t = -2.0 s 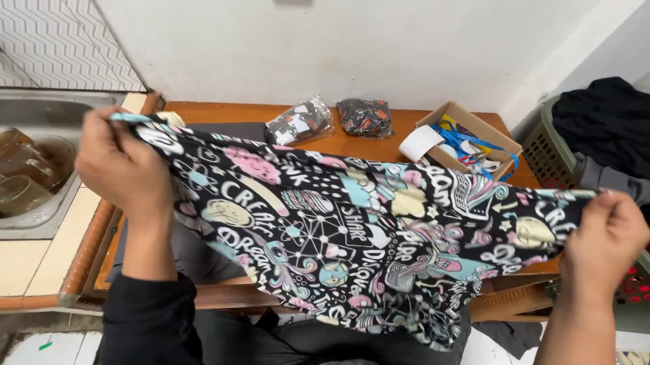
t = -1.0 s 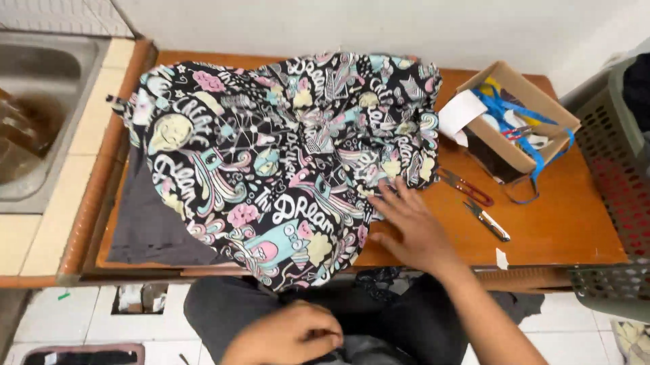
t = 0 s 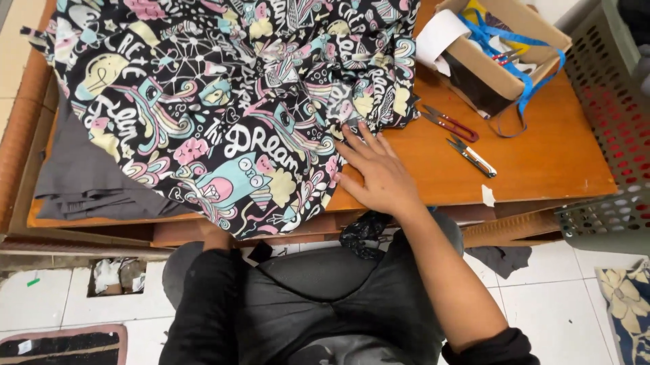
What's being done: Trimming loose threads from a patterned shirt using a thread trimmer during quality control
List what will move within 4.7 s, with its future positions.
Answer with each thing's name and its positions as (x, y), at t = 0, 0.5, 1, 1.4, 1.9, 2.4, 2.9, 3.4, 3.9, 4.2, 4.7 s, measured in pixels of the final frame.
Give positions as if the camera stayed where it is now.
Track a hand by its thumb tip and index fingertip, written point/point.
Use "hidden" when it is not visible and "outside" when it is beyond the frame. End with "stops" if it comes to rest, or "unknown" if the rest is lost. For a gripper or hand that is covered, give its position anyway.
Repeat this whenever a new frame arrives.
left hand: (313, 230)/(298, 221) (322, 218)/(304, 209) (339, 214)/(327, 220) (339, 216)/(326, 222) (372, 254)/(374, 262) (481, 293)/(445, 261) (268, 183)/(278, 171) (275, 187)/(275, 179) (314, 173)/(309, 197) (307, 172)/(314, 193) (290, 163)/(285, 188)
right hand: (335, 175)/(335, 144) (335, 175)/(334, 143) (339, 172)/(337, 140) (340, 171)/(337, 138) (351, 161)/(354, 128) (368, 148)/(366, 136) (345, 143)/(346, 125) (334, 131)/(334, 126) (318, 205)/(315, 205) (368, 192)/(365, 195) (378, 196)/(370, 182)

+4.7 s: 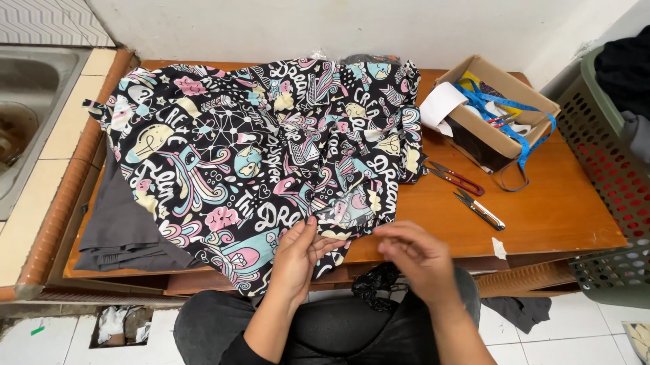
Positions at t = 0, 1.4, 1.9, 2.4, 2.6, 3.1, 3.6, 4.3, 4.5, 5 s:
black shirt with pastel cartoon print: (264, 165) (270, 169) (271, 170) (271, 171) (270, 171) (270, 171) (275, 174) (275, 178) stops
left hand: (314, 219)/(310, 242) (315, 229)/(318, 221) (342, 242)/(343, 225) (321, 234)/(325, 234) (318, 231)/(321, 228) (317, 227)/(316, 235) (390, 269)/(370, 232) (356, 265)/(368, 267) (371, 279)/(374, 269) (353, 266)/(354, 256)
right hand: (399, 252)/(390, 238) (439, 216)/(416, 206) (450, 228)/(436, 220) (446, 235)/(448, 228) (446, 235)/(445, 231) (443, 235)/(441, 231) (432, 231)/(408, 235) (428, 208)/(429, 235) (425, 207)/(426, 232) (400, 259)/(398, 249)

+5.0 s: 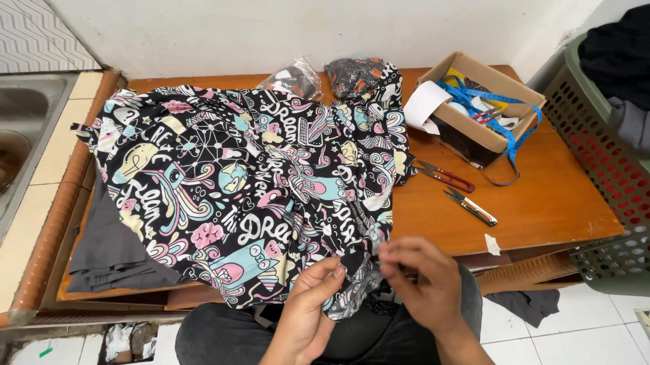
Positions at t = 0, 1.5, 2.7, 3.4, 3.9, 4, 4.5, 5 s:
silver and black thread snips: (472, 208) (472, 208) (459, 230) (379, 279) stops
left hand: (341, 273)/(343, 262) (357, 287)/(348, 272) (355, 283)/(359, 269) (363, 289)/(364, 271) stops
right hand: (383, 264)/(381, 254) (431, 213)/(423, 210) (465, 237)/(453, 231) (383, 295)/(379, 271) (378, 291)/(380, 274) (378, 290)/(381, 275) (376, 289)/(380, 273) (373, 289)/(377, 271)

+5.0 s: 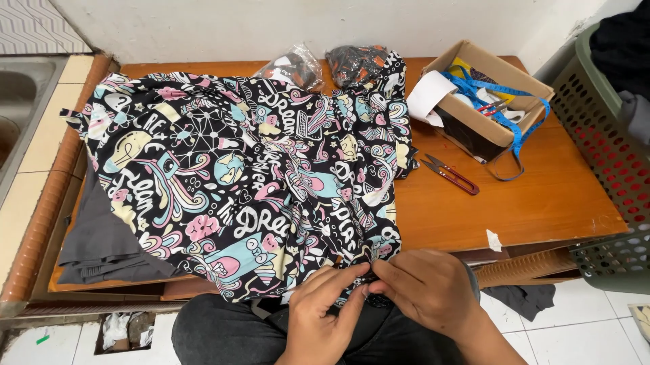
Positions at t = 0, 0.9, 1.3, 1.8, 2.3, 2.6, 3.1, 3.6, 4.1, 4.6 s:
silver and black thread snips: (373, 276) (370, 276) (371, 278) (384, 283) (388, 300) (419, 295) (417, 281) (390, 278) (388, 279) (385, 281)
right hand: (371, 286)/(376, 267) (369, 285)/(372, 266) (371, 284)/(375, 267) (389, 294)/(387, 275) (377, 280)/(370, 277) (391, 289)/(385, 288) (420, 311)/(405, 263) (388, 285)/(385, 263) (388, 285)/(384, 264) (385, 287)/(380, 267)

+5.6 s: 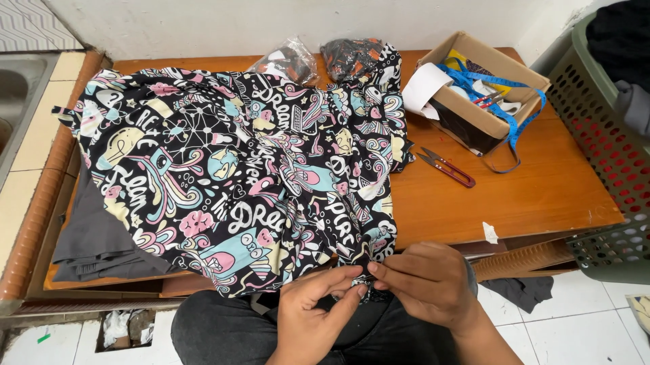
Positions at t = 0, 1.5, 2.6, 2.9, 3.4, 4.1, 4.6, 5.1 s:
silver and black thread snips: (373, 278) (378, 298) hidden hidden hidden hidden hidden (410, 277)
right hand: (375, 277)/(370, 267) (374, 275)/(365, 280) (390, 258)/(393, 271) (392, 257)/(407, 278) (378, 251)/(401, 276) (376, 248)/(398, 274) (376, 249)/(399, 275) (424, 279)/(393, 279)

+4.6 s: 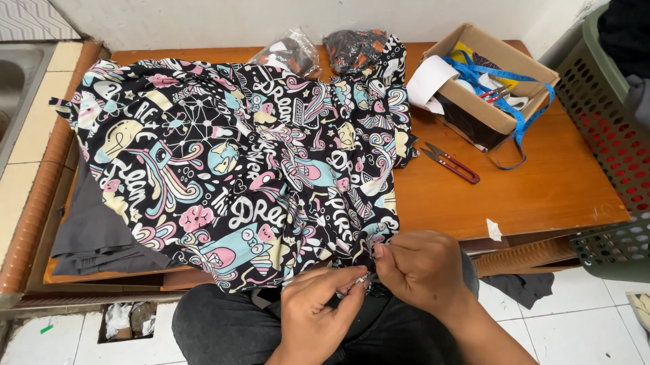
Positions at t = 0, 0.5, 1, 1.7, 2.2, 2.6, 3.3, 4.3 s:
silver and black thread snips: hidden (416, 276) (409, 259) (412, 258) (416, 254) (448, 241) (406, 265) (389, 281)
left hand: (363, 279)/(364, 272) (358, 280)/(356, 261) (354, 279)/(347, 245) (348, 280)/(350, 252) (351, 281)/(351, 255) (344, 279)/(345, 253) (320, 268)/(316, 255) (331, 276)/(326, 266)
right hand: (380, 246)/(404, 273) (431, 278)/(397, 277) (384, 262)/(380, 263) (382, 258)/(376, 260) (393, 246)/(383, 253) (420, 237)/(409, 225) (386, 247)/(374, 231) (359, 263)/(356, 263)

